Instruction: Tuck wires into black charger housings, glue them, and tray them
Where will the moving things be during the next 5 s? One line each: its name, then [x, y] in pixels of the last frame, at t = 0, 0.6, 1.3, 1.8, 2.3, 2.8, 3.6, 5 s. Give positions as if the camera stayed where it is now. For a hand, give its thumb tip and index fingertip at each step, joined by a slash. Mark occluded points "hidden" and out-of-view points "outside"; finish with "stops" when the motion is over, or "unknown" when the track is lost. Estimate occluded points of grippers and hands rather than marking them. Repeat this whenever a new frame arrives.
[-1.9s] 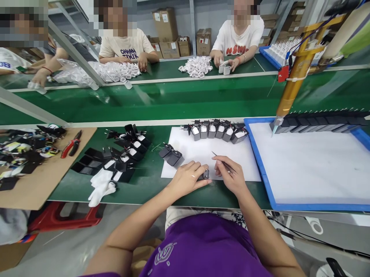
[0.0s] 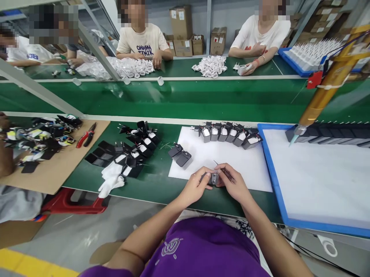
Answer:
black tweezers: [225, 172] [224, 174] [231, 163] [231, 160] stops
black charger: [212, 178] [206, 178] [192, 168] [190, 168] [188, 167] [194, 166] [195, 163] [189, 165]
pair of black chargers: [180, 156] [180, 156] [180, 156] [181, 156] [181, 159] [183, 170] [183, 170] [179, 172]
left hand: [211, 174]/[215, 174] [208, 184]/[209, 170] [194, 172]/[190, 166] [175, 151]/[176, 141] [178, 153]/[181, 146] [180, 169]/[182, 159] [183, 171]/[185, 161] [181, 174]/[181, 164]
right hand: [218, 171]/[216, 171] [215, 176]/[214, 171] [236, 169]/[229, 159] [204, 178]/[201, 166] [193, 184]/[189, 177] [198, 177]/[201, 169] [195, 163]/[195, 155] [195, 168]/[195, 165]

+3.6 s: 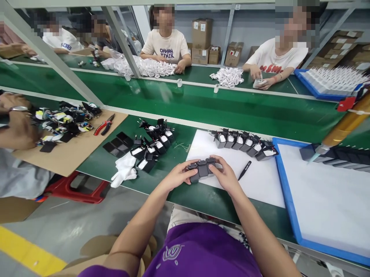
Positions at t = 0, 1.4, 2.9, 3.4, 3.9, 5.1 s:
black charger: [212, 165] [210, 165] outside outside outside outside
pair of black chargers: [198, 170] [198, 171] outside outside outside outside
black charger: [220, 140] [220, 140] [220, 140] [220, 140] [220, 140] [215, 163]
right hand: [210, 166]/[210, 157] [212, 170]/[212, 167] outside outside outside [242, 171]/[244, 169]

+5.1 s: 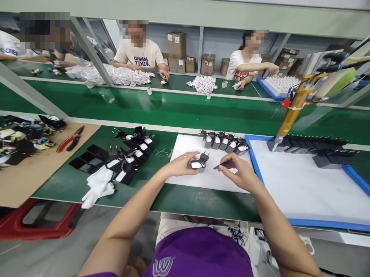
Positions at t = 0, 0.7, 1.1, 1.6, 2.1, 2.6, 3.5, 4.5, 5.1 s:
black tweezers: [225, 165] [219, 172] [219, 175] [218, 178] [218, 172] [235, 163] [216, 175] [234, 162] [234, 161]
black charger: [197, 165] [199, 171] [200, 171] [200, 171] [200, 170] [201, 171] [202, 170] [208, 165] [207, 167]
left hand: [197, 172]/[200, 156] [202, 181]/[205, 168] [202, 182]/[205, 169] [202, 180]/[205, 168] [202, 180]/[205, 168] [203, 181]/[204, 168] [207, 181]/[213, 166] [213, 172]/[214, 164] [205, 172]/[215, 158]
right hand: [220, 168]/[222, 166] [212, 175]/[210, 173] [211, 178]/[207, 177] [209, 177]/[206, 177] [210, 173]/[206, 172] [225, 164]/[225, 165] [208, 175]/[205, 176] [226, 161]/[226, 161] [227, 159]/[226, 159]

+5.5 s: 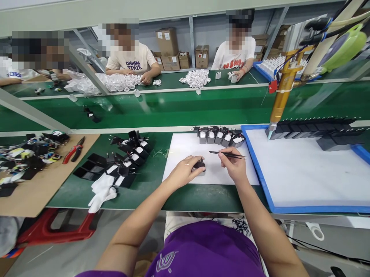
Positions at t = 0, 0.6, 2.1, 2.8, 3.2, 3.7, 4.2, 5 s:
black tweezers: [227, 155] [225, 156] [214, 165] [214, 164] [214, 162] [220, 155] stops
black charger: [199, 165] [202, 169] [198, 171] [199, 171] [200, 168] [179, 150] stops
black charger: [203, 137] [203, 137] [203, 137] [203, 137] [203, 137] [203, 137] [203, 137] [196, 160]
left hand: [204, 168]/[205, 159] [206, 172]/[203, 164] [199, 167]/[206, 163] [201, 167]/[206, 164] [200, 168]/[206, 160] [182, 155]/[179, 143] [203, 148]/[200, 136] [194, 169]/[194, 152]
right hand: [219, 154]/[219, 154] [217, 156]/[217, 156] [205, 168]/[203, 168] [206, 168]/[204, 167] [206, 165]/[205, 163] [212, 156]/[210, 155] [213, 156]/[210, 155] [215, 159]/[210, 151]

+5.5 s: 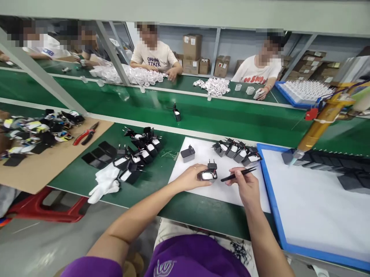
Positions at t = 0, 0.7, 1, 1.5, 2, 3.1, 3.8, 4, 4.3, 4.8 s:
black tweezers: [238, 174] [230, 186] [230, 187] [229, 188] [226, 183] [247, 176] [243, 181] [241, 184] [240, 180] [244, 171]
black charger: [177, 115] [177, 115] [177, 115] [177, 115] [177, 115] [177, 115] [224, 114] [190, 120] [165, 139] [168, 141]
left hand: [213, 185]/[213, 172] [211, 188]/[214, 174] [210, 188]/[214, 174] [210, 187]/[213, 174] [210, 188]/[214, 174] [215, 160]/[212, 144] [225, 120]/[218, 99] [196, 129]/[194, 106] [167, 146]/[171, 128] [215, 178]/[212, 159]
right hand: [234, 170]/[229, 172] [217, 186]/[215, 186] [217, 186]/[214, 187] [216, 186]/[212, 185] [216, 182]/[215, 181] [239, 171]/[237, 178] [234, 175]/[231, 180] [230, 178]/[229, 183] [231, 175]/[230, 179] [239, 168]/[233, 162]

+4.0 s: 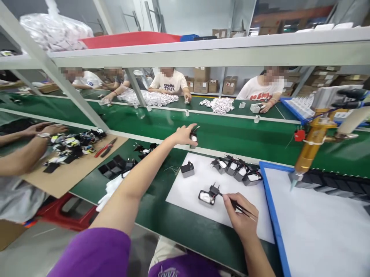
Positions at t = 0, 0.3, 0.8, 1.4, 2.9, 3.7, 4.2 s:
black tweezers: [236, 205] [237, 201] [241, 191] [238, 192] [228, 193] stops
black charger: [207, 198] [207, 198] [209, 198] [212, 191] [213, 199] stops
black charger: [194, 137] [170, 154] stops
left hand: [198, 145]/[197, 125] [171, 161]/[177, 144] [211, 196]/[211, 177] [212, 198]/[218, 187] [215, 209]/[218, 192] [212, 196]/[217, 192] [213, 195]/[218, 194]
right hand: [225, 198]/[225, 202] [228, 195]/[227, 199] [236, 187]/[232, 180] [231, 188]/[227, 183] [217, 198]/[218, 191] [216, 199]/[216, 192] [215, 202]/[218, 193]

